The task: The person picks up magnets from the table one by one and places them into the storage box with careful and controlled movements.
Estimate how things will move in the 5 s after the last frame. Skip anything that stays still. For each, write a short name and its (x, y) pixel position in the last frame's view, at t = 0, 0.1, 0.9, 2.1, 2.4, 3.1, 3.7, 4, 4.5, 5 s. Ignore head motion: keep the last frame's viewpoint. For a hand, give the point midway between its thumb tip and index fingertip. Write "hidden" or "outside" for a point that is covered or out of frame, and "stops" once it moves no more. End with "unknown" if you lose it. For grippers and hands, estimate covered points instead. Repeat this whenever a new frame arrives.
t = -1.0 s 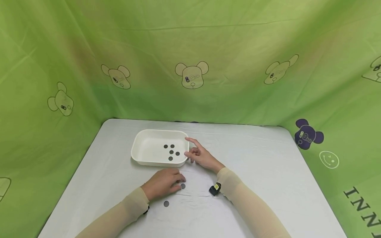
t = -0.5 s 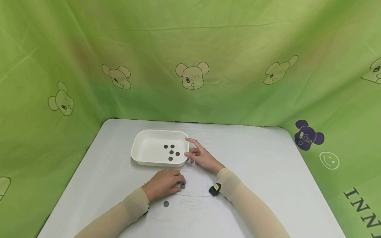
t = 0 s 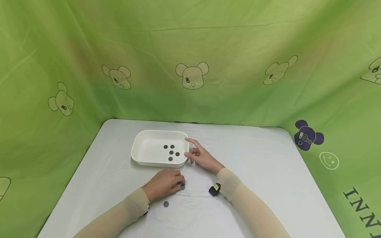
dark round magnet: (183, 187) (183, 187) (183, 189) (183, 188) (181, 183) (169, 162) (165, 149) stops
left hand: (192, 187) (192, 187) (193, 188) (193, 187) (191, 182) (178, 162) (175, 149) (174, 147) (175, 149) (176, 150)

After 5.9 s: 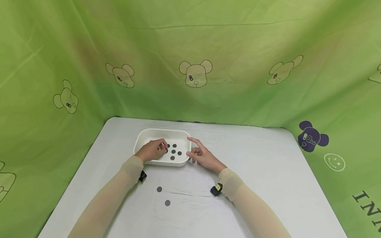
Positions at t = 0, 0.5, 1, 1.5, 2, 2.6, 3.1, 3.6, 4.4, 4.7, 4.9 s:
left hand: (177, 150) (177, 150) (177, 150) (177, 147) (175, 148) (173, 161) (171, 170) (169, 182) (170, 189) stops

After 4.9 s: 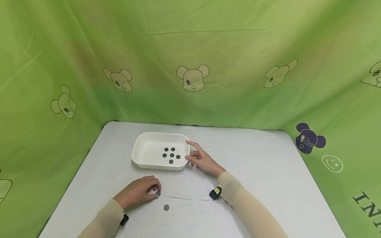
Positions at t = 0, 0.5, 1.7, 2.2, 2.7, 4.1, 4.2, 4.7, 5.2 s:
dark round magnet: (158, 193) (158, 193) (160, 193) (159, 177) (160, 158) (163, 160) stops
left hand: (168, 194) (168, 194) (170, 192) (170, 177) (170, 158) (174, 159) (174, 159) stops

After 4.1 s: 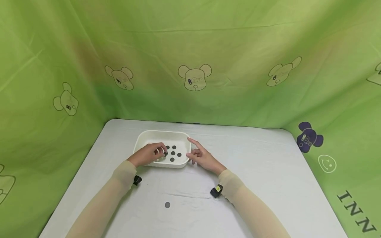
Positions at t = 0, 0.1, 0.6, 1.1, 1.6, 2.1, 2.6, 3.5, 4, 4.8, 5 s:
left hand: (176, 154) (176, 154) (176, 156) (176, 157) (175, 157) (175, 157) (175, 157) (175, 152) (175, 155) (173, 170) (174, 174)

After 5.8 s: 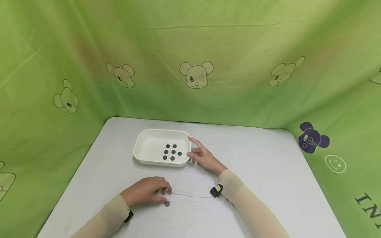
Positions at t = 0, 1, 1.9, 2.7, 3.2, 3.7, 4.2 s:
dark round magnet: (167, 204) (167, 204) (168, 204) (168, 205) (168, 206) (168, 199) (164, 182)
left hand: (179, 197) (178, 203) (178, 204) (177, 205) (179, 206) (178, 198) (174, 183)

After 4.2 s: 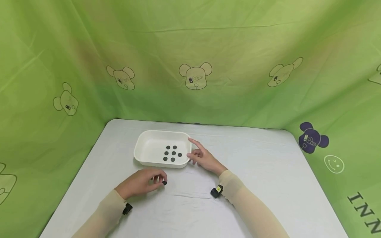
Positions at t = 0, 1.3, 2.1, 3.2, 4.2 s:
dark round magnet: (164, 182) (160, 152) (161, 147) (161, 151) (160, 151)
left hand: (174, 183) (170, 153) (171, 147) (170, 150) (170, 151)

